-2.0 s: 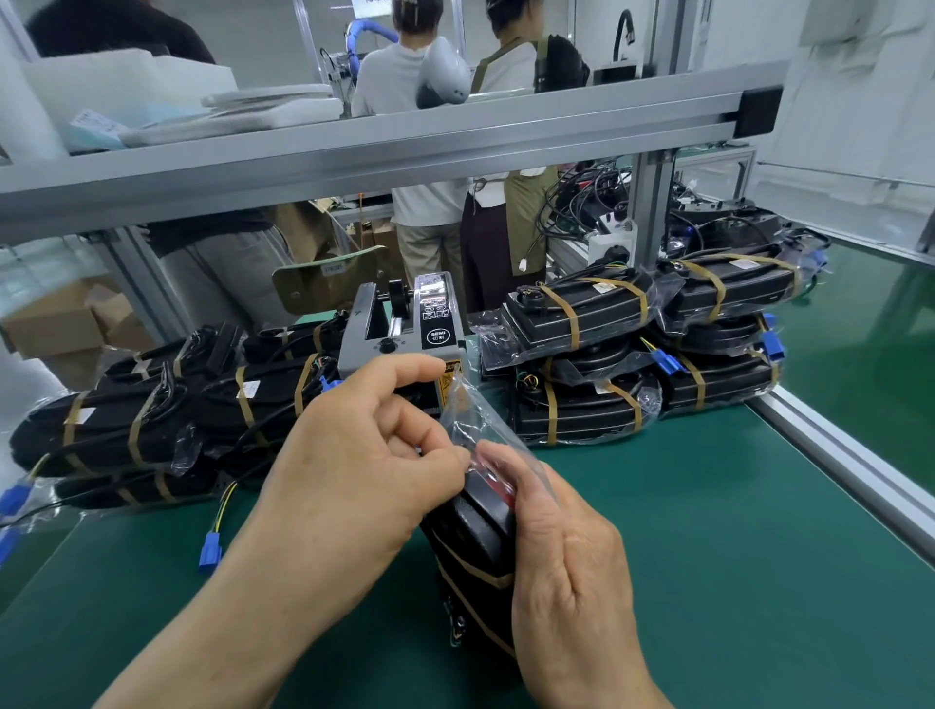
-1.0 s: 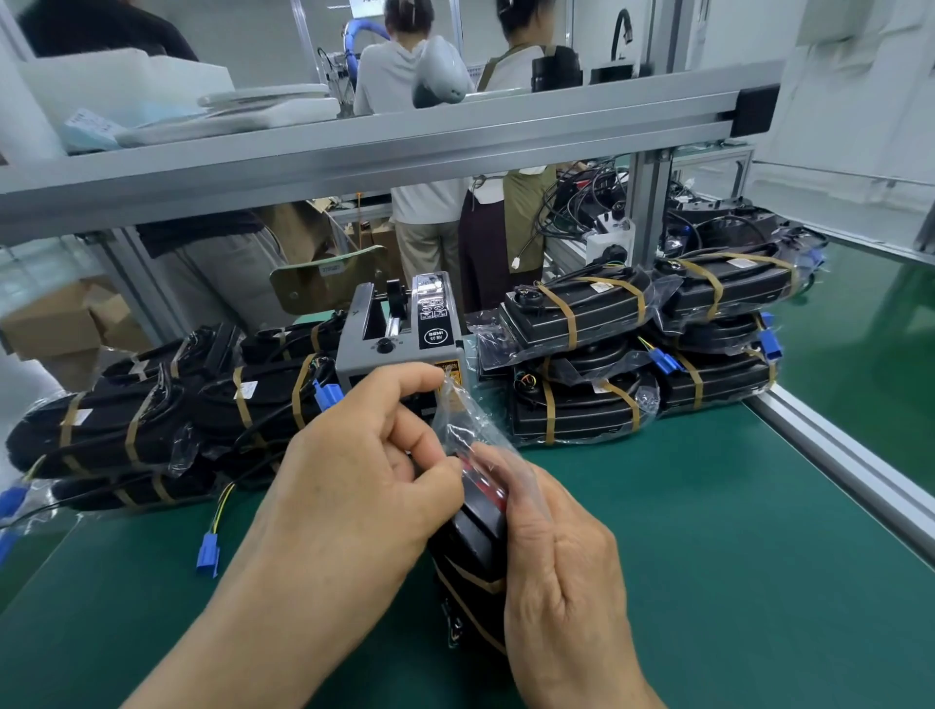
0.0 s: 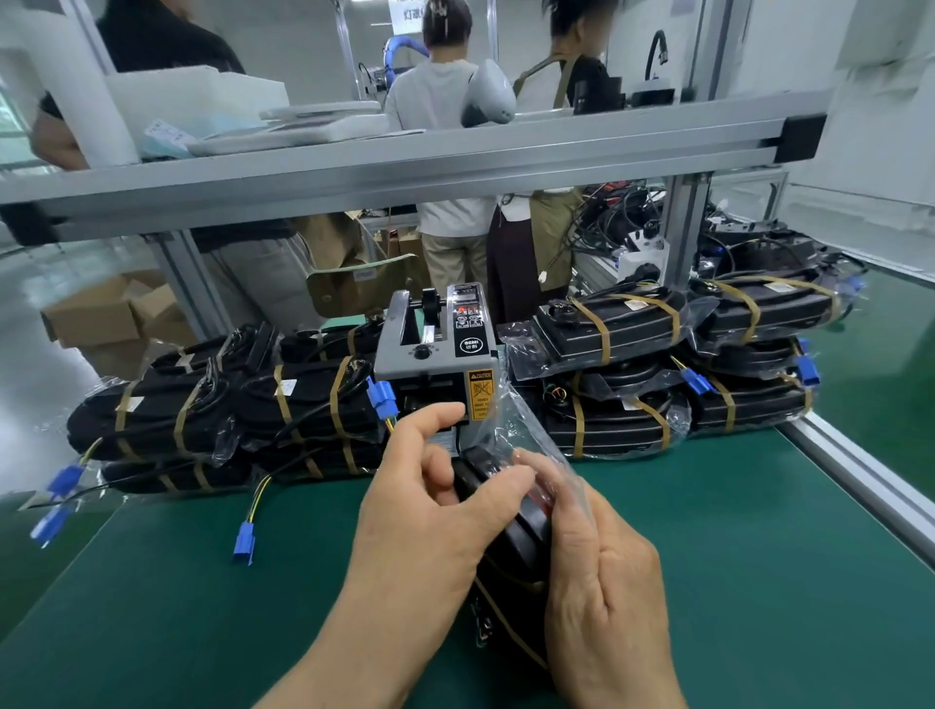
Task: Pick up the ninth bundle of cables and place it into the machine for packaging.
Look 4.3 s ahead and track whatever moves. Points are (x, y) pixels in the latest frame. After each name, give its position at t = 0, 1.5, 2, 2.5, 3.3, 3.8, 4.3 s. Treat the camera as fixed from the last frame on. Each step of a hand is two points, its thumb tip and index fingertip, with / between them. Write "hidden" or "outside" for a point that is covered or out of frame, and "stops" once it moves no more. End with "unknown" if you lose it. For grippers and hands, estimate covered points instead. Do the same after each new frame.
black banded lamp unit with cable and plastic wrap: (511, 563) hidden (538, 527) (547, 518) (536, 517) (551, 530) (550, 532)

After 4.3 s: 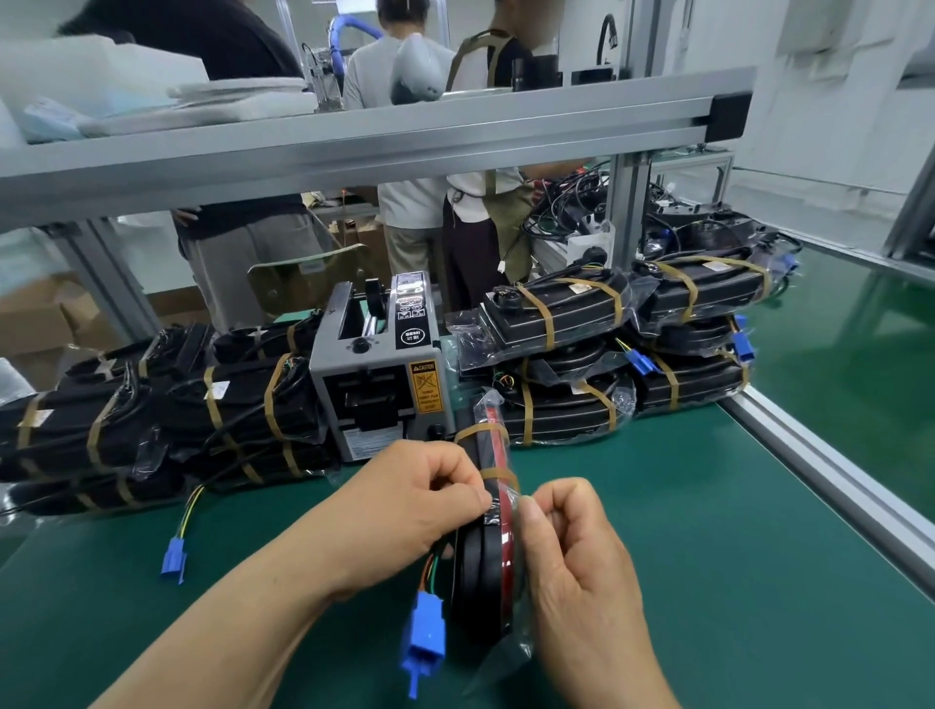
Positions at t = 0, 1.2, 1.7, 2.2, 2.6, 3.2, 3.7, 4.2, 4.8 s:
black banded lamp unit with cable and plastic wrap: (485, 526) (486, 529) (497, 550) (496, 558) (501, 547) (489, 528) (493, 531) (498, 537) (487, 539)
left hand: (492, 494)/(487, 517) (505, 478)/(477, 490) (527, 561)/(478, 521) (439, 430)/(452, 426) (445, 417)/(445, 417) (367, 397)/(374, 407) (370, 392)/(366, 397) (452, 417)/(448, 428) (445, 422)/(440, 434)
right hand: (515, 501)/(525, 526) (512, 498)/(523, 530) (460, 446)/(495, 425) (417, 515)/(452, 446) (426, 506)/(454, 451) (459, 456)/(483, 447) (456, 456)/(484, 447) (452, 444)/(493, 452) (477, 408)/(486, 440)

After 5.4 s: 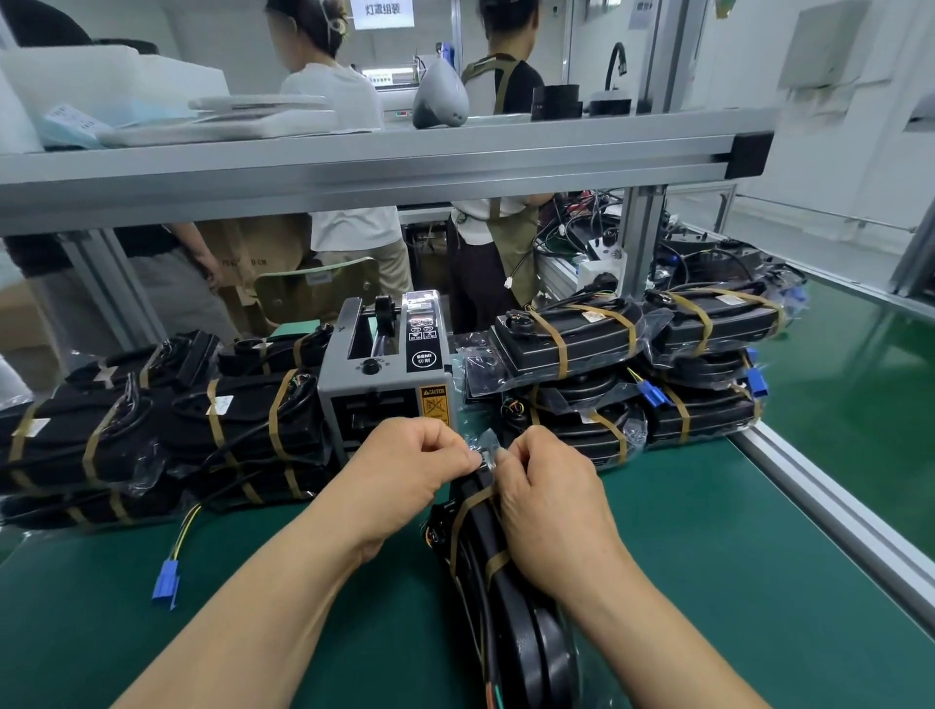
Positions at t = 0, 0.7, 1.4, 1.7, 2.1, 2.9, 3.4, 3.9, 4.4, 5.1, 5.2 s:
black banded lamp unit with cable and plastic wrap: (504, 577) (505, 580) (509, 596) (507, 589) (501, 503) (521, 533) (522, 546) (518, 552) (520, 553) (541, 566) (544, 569)
left hand: (485, 453)/(478, 469) (488, 447)/(477, 463) (470, 442)/(475, 465) (444, 437)/(484, 462) (376, 423)/(389, 437) (488, 486)/(466, 501) (495, 505)/(489, 515) (499, 503)/(486, 516) (501, 487)/(465, 490) (534, 546)/(480, 501) (535, 557)/(486, 500)
right hand: (501, 436)/(508, 470) (500, 436)/(509, 468) (437, 461)/(488, 491) (453, 560)/(460, 519) (459, 539)/(495, 420) (485, 649)/(506, 496) (482, 662)/(497, 506) (474, 678)/(502, 499) (474, 678)/(502, 506) (485, 705)/(527, 526) (486, 706)/(532, 516)

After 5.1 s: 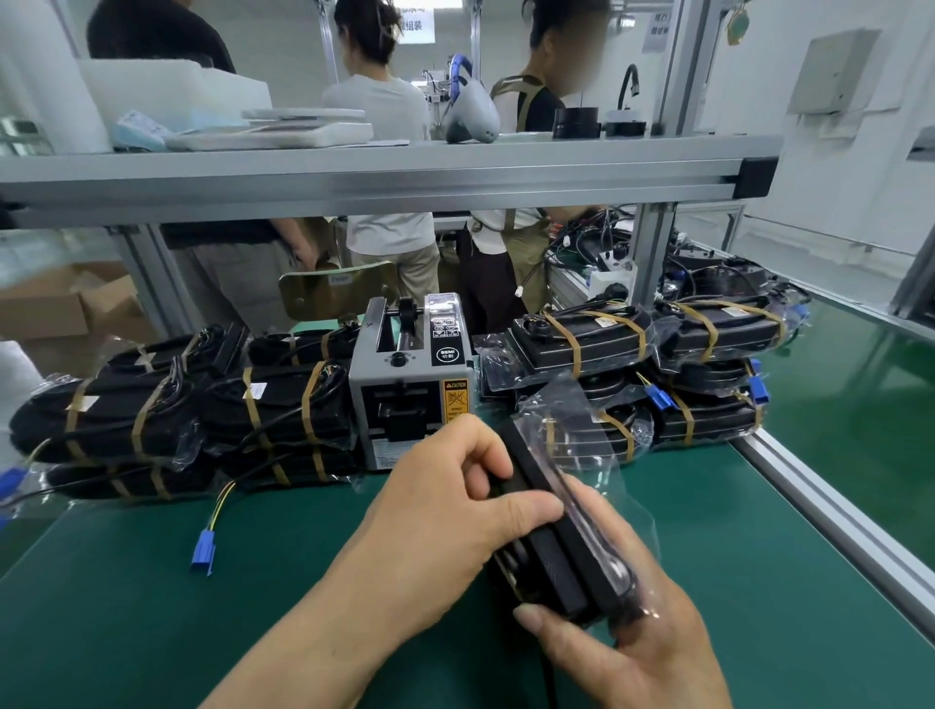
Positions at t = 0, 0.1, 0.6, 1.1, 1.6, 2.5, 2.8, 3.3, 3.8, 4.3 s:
black banded lamp unit with cable and plastic wrap: (562, 526) (565, 528) (477, 537) (481, 537) (493, 534) (513, 548) (509, 556) (509, 557) (505, 553) (502, 545)
left hand: (559, 505)/(508, 472) (558, 517)/(513, 471) (497, 584)/(456, 534) (517, 622)/(475, 597) (395, 411)/(402, 420) (551, 537)/(534, 545) (536, 538)/(529, 552) (527, 536)/(516, 551) (527, 539)/(506, 511) (537, 555)/(515, 518)
right hand: (509, 646)/(552, 490) (513, 641)/(556, 482) (486, 680)/(509, 507) (510, 577)/(544, 565) (526, 569)/(543, 540) (530, 582)/(554, 555) (522, 580)/(549, 567) (535, 590)/(547, 568) (515, 583)/(542, 572) (540, 594)/(553, 571)

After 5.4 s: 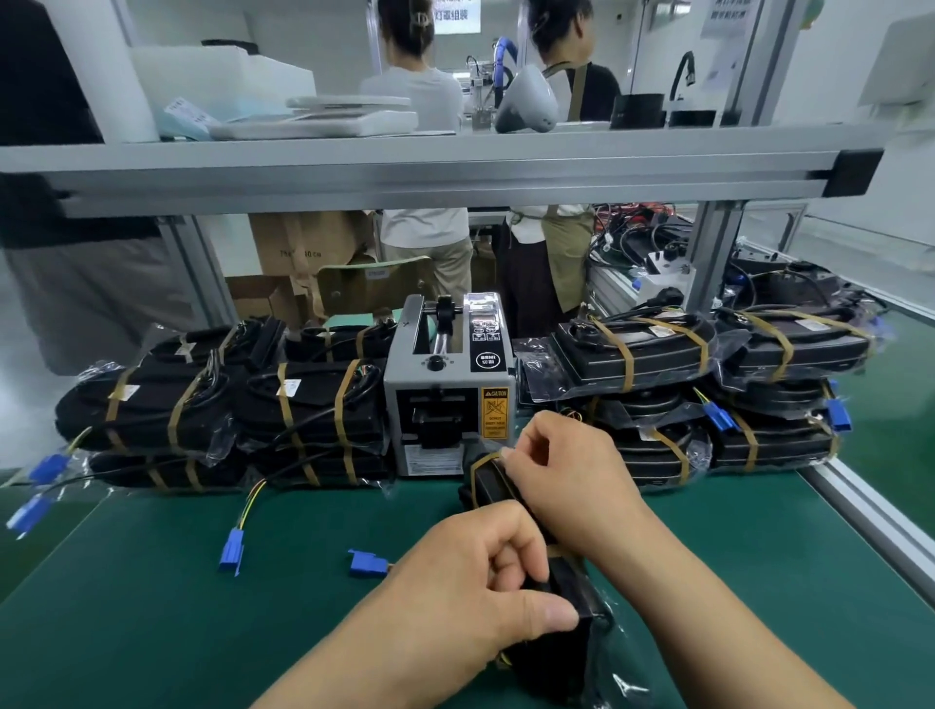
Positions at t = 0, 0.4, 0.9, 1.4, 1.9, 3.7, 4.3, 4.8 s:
black banded lamp unit with cable and plastic wrap: (538, 570) (543, 559) (567, 563) (572, 568) (562, 572) (514, 639) (455, 637) (128, 604)
left hand: (581, 613)/(547, 576) (426, 413)/(436, 422) (432, 407)/(433, 412) (504, 447)/(500, 455) (511, 457)/(506, 463) (488, 481)/(459, 467) (377, 537)/(357, 513) (159, 520)/(222, 531)
right hand: (497, 443)/(522, 464) (521, 435)/(539, 459) (530, 433)/(542, 465) (518, 435)/(532, 466) (516, 433)/(531, 468) unknown

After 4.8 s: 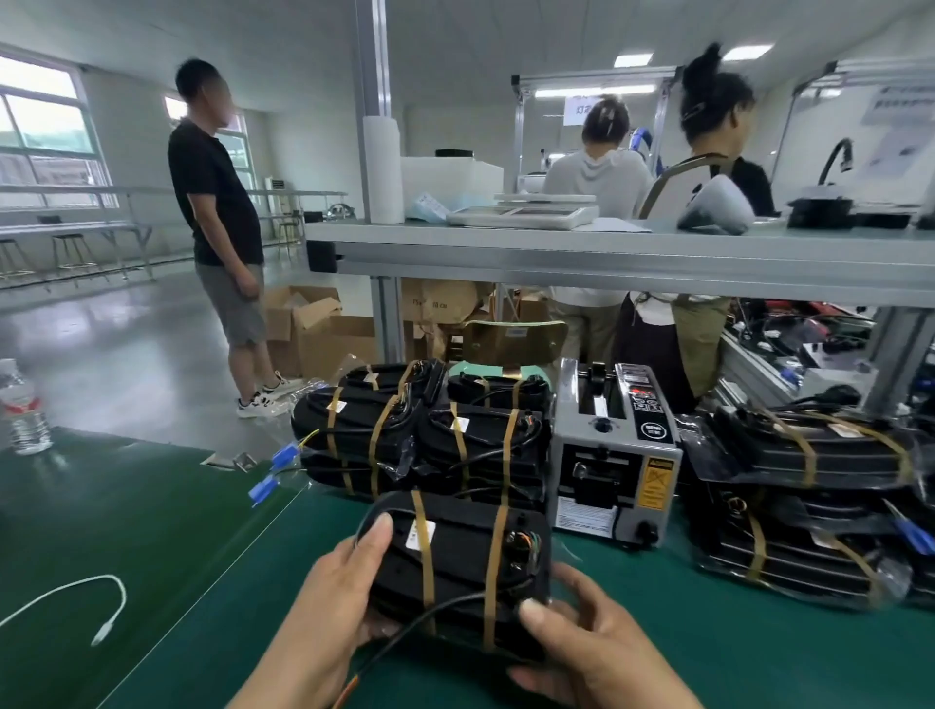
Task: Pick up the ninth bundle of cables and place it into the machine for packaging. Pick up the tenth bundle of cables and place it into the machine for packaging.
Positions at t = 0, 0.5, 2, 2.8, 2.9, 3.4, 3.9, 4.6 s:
black banded lamp unit with cable and plastic wrap: (456, 567) (314, 510) hidden hidden hidden hidden (419, 532) (419, 532)
black banded lamp unit with cable and plastic wrap: (812, 447) (812, 447) (812, 447) (804, 452) (805, 453) (855, 508) (746, 654) (729, 685)
left hand: (395, 514)/(418, 537) (246, 478)/(260, 502) (423, 481)/(430, 466) (822, 500)/(804, 424) (817, 493)/(801, 433) (869, 680)/(844, 536) (755, 673)/(748, 612) (768, 551)/(769, 565)
right hand: (518, 632)/(522, 572) (343, 542)/(367, 514) (522, 568)/(518, 559) (863, 462)/(855, 476) (861, 456)/(852, 476) outside/(930, 481) outside/(765, 562) outside/(708, 556)

